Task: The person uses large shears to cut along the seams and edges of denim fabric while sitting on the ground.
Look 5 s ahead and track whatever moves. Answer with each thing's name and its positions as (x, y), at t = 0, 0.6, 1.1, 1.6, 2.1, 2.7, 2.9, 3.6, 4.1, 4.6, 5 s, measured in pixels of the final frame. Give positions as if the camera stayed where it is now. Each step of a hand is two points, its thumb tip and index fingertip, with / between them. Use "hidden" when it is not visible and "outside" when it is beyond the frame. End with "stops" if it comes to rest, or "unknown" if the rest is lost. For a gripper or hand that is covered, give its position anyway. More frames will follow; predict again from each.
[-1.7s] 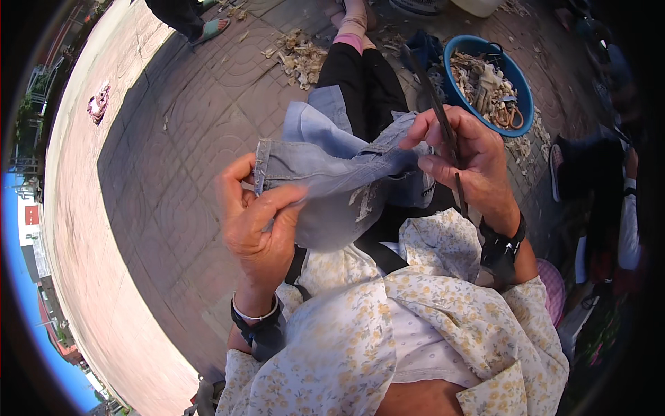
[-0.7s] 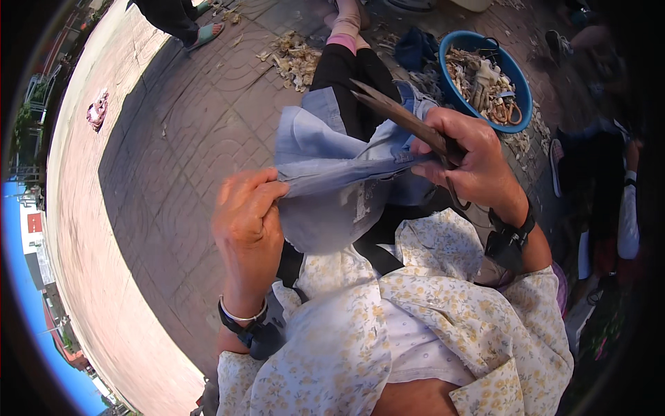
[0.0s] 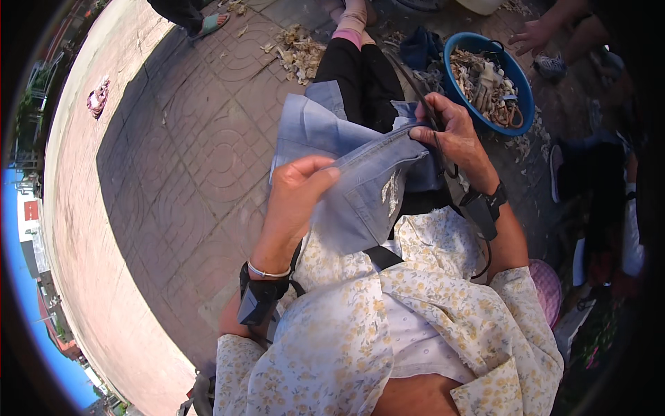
large dark metal shears: (432, 116) (450, 102) (400, 221) (397, 220) (394, 221) (393, 221) (389, 220) (396, 219) (395, 228) (388, 222) (381, 214)
left hand: (339, 172)/(342, 168) (323, 179)/(330, 170) (319, 185)/(330, 173) (320, 190)/(328, 176) (320, 190)/(328, 175) (317, 192)/(325, 176) (319, 193)/(327, 179) (322, 193)/(328, 186) (319, 193)/(328, 187) (318, 186)/(326, 183) (316, 173)/(320, 168)
right hand: (406, 137)/(417, 118) (455, 132)/(437, 121) (420, 237)/(400, 248) (414, 236)/(399, 251) (414, 233)/(397, 250) (411, 233)/(396, 253) (406, 234)/(393, 249) (417, 236)/(401, 247) (414, 239)/(403, 255) (400, 241)/(402, 248) (387, 232)/(394, 239)

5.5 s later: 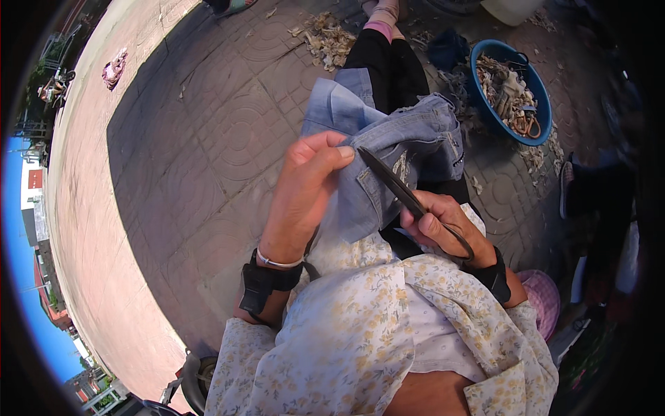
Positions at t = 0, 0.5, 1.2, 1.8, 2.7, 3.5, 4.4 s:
light blue denim jeans: (384, 140) (390, 149) (388, 151) (384, 150) (393, 142) (396, 147) (382, 151)
large dark metal shears: (410, 202) (416, 196) (425, 210) (421, 208) (417, 208) (437, 195) (419, 211)
left hand: (348, 150)/(356, 147) (366, 167)/(375, 165) (350, 161)/(360, 152) (349, 166)/(358, 156) (345, 168)/(349, 156) (340, 158)/(346, 149) (349, 173)/(353, 159)
right hand: (428, 218)/(416, 232) (433, 213)/(421, 227) (449, 222)/(429, 242) (442, 222)/(429, 238) (427, 221)/(414, 235) (455, 209)/(428, 219) (442, 226)/(425, 243)

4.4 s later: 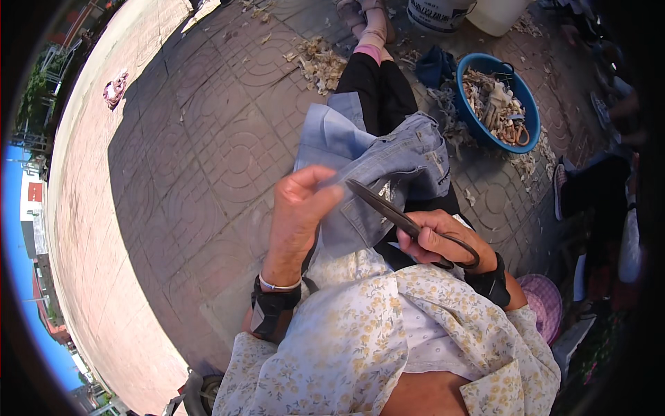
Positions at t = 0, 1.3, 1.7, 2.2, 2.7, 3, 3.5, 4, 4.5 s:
large dark metal shears: (405, 223) (400, 222) (400, 221) (399, 221) (409, 207) (404, 221) stops
right hand: (426, 234)/(414, 253) (419, 231)/(409, 250) (418, 229)/(409, 250) (417, 230)/(411, 250) (427, 222)/(413, 236) (424, 230)/(414, 248) (418, 228)/(410, 249) stops

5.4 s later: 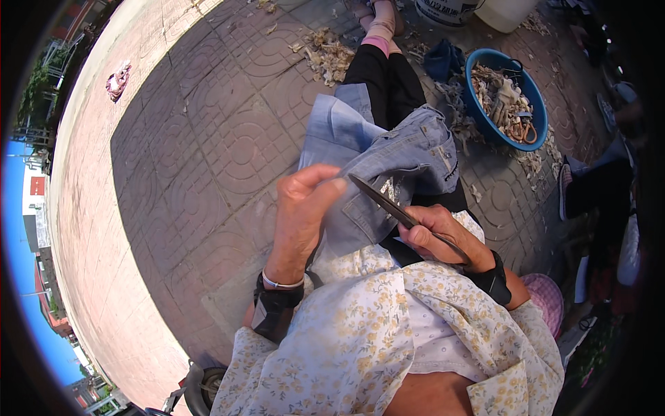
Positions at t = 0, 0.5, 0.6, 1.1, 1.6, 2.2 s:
large dark metal shears: (405, 218) (407, 208) (412, 205) (416, 220) (415, 220) (408, 218)
left hand: (342, 184)/(350, 175) (365, 204)/(371, 197) (355, 192)/(360, 185) (343, 189)/(349, 176) (342, 188)/(348, 175) (347, 196)/(355, 187)
right hand: (411, 232)/(416, 243) (428, 223)/(414, 238) (434, 214)/(415, 236) (438, 229)/(423, 251) (435, 227)/(423, 251) (418, 232)/(411, 245)

